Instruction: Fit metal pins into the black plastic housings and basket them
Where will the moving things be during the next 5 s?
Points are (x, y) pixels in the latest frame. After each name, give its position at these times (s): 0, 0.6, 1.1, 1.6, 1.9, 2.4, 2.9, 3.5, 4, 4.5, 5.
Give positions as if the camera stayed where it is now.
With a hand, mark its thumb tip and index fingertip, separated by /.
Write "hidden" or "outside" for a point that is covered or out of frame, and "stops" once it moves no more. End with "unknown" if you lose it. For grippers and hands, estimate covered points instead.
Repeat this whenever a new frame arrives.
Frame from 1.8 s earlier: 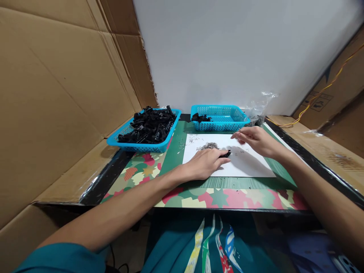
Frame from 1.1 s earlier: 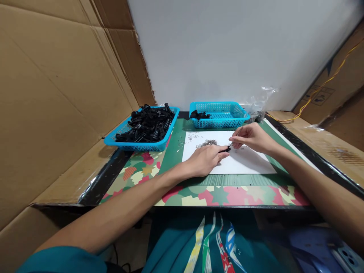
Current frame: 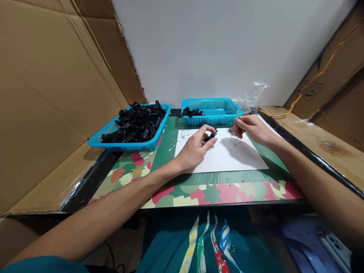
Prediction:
black plastic housing: (210, 136) (194, 126) (195, 129) (196, 130) (196, 131) (199, 134) (201, 136) (199, 132) (203, 132) (202, 126) (212, 122)
left hand: (216, 138)/(217, 135) (202, 126)/(202, 127) (201, 132)/(204, 131) (200, 133)/(205, 132) (201, 135)/(205, 134) (208, 134)/(209, 138) (216, 132)/(211, 140) (214, 128)/(209, 134) (216, 129)/(210, 134) (202, 126)/(209, 129) (212, 133)/(213, 117)
right hand: (231, 119)/(239, 133) (214, 146)/(215, 149) (215, 139)/(218, 142) (214, 147)/(215, 149) (214, 141)/(216, 145) (210, 137)/(214, 140) (213, 136)/(215, 137) (213, 136)/(212, 138) (215, 135)/(216, 139) (219, 139)/(217, 141) (220, 134)/(215, 138)

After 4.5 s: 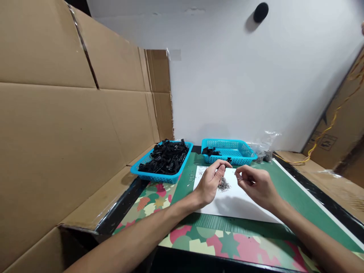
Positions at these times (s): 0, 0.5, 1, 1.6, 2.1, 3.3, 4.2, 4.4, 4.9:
black plastic housing: (225, 165) (234, 163) (235, 164) (238, 165) (227, 159) (225, 163) (228, 165) (231, 165) (232, 165)
thin metal rod: hidden hidden (244, 192) (253, 193) hidden hidden hidden hidden hidden
left hand: (226, 166)/(231, 168) (235, 173)/(235, 158) (232, 176)/(233, 157) (234, 178)/(233, 171) (231, 166)/(229, 166) (231, 169)/(231, 171) (230, 177)/(229, 176) (238, 177)/(234, 177) (239, 175)/(234, 176)
right hand: (240, 179)/(239, 181) (241, 174)/(237, 177) (243, 177)/(236, 180) (240, 176)/(240, 176) (235, 183)/(237, 186) (239, 194)/(237, 199) (236, 191)/(237, 195) (238, 177)/(242, 182) (237, 174)/(239, 179)

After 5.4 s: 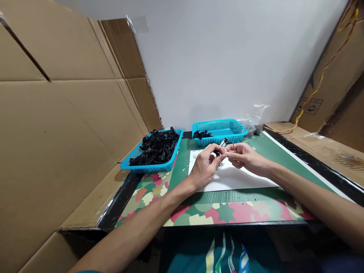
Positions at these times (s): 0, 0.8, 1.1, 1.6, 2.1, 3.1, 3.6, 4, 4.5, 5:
black plastic housing: (221, 146) (216, 145) (219, 147) (221, 146) (221, 144) (225, 143) (226, 144) (227, 149) (222, 152) (221, 155)
thin metal rod: (233, 143) (240, 144) hidden hidden hidden (243, 165) hidden hidden hidden hidden
left hand: (229, 155)/(224, 156) (225, 150)/(219, 153) (223, 152)/(221, 157) (224, 152)/(224, 156) (221, 147)/(225, 151) (226, 153)/(226, 144) (226, 154)/(228, 145) (224, 150)/(229, 150) (221, 145)/(227, 153) (224, 158)/(222, 155)

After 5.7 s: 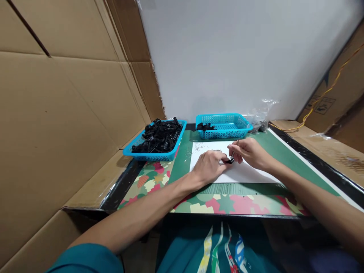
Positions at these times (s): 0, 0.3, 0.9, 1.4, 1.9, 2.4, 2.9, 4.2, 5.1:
black plastic housing: (228, 161) (228, 161) (227, 160) (228, 153) (212, 125) (209, 126) (209, 126) (209, 126) hidden
thin metal rod: (233, 154) (234, 147) (234, 146) hidden hidden hidden hidden hidden hidden
small metal pin: hidden hidden hidden hidden hidden hidden (238, 155) (235, 158) (230, 149)
left hand: (230, 165)/(230, 165) (230, 164)/(231, 165) (229, 163)/(229, 166) (229, 157)/(228, 153) (212, 128)/(211, 125) (201, 116)/(199, 118) unknown
right hand: (226, 146)/(232, 158) (224, 146)/(232, 159) (225, 148)/(233, 161) (241, 135)/(256, 151) (241, 158)/(244, 160) (243, 159)/(241, 159) (241, 161)/(241, 162) (239, 161)/(242, 161) (231, 151)/(229, 148)

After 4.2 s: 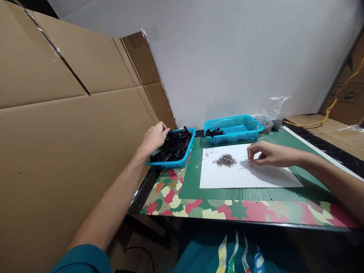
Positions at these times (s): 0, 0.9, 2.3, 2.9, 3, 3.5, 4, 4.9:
black plastic housing: hidden (228, 152) (224, 153) (230, 156) (232, 155) (235, 158) (235, 157) (234, 161)
small metal pin: (246, 161) (238, 152) stops
left hand: (168, 130)/(167, 131) (233, 156)/(235, 152) (237, 152)/(232, 156) (235, 160)/(240, 149) (236, 158)/(239, 147) (240, 163)/(239, 147) (239, 164)/(238, 147) (236, 156)/(239, 148)
right hand: (250, 164)/(254, 164) (239, 155)/(238, 151) (237, 151)/(238, 151) (239, 149)/(242, 152) (239, 150)/(243, 153) (240, 153)/(249, 155) (240, 153)/(249, 156) (239, 153)/(242, 157)

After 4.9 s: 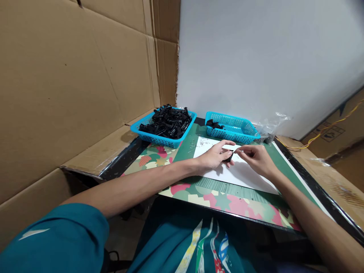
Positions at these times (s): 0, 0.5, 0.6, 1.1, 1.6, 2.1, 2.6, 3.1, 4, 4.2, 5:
black plastic housing: (229, 157) (231, 157) (233, 157) (237, 153) (230, 158) stops
left hand: (234, 153)/(237, 147) (240, 151)/(238, 143) (241, 152)/(239, 142) (242, 158)/(236, 163) (235, 164)/(236, 161) (233, 166)/(234, 164) (234, 165)/(235, 162) (235, 164)/(235, 163) (234, 164)/(236, 160) stops
right hand: (236, 151)/(234, 155) (237, 155)/(234, 146) (238, 154)/(235, 150) (241, 152)/(239, 151) (239, 158)/(234, 155) (236, 156)/(235, 159) (237, 158)/(237, 160) (236, 158)/(238, 161) (238, 151)/(239, 158) (249, 140)/(240, 150) (236, 149)/(240, 153)

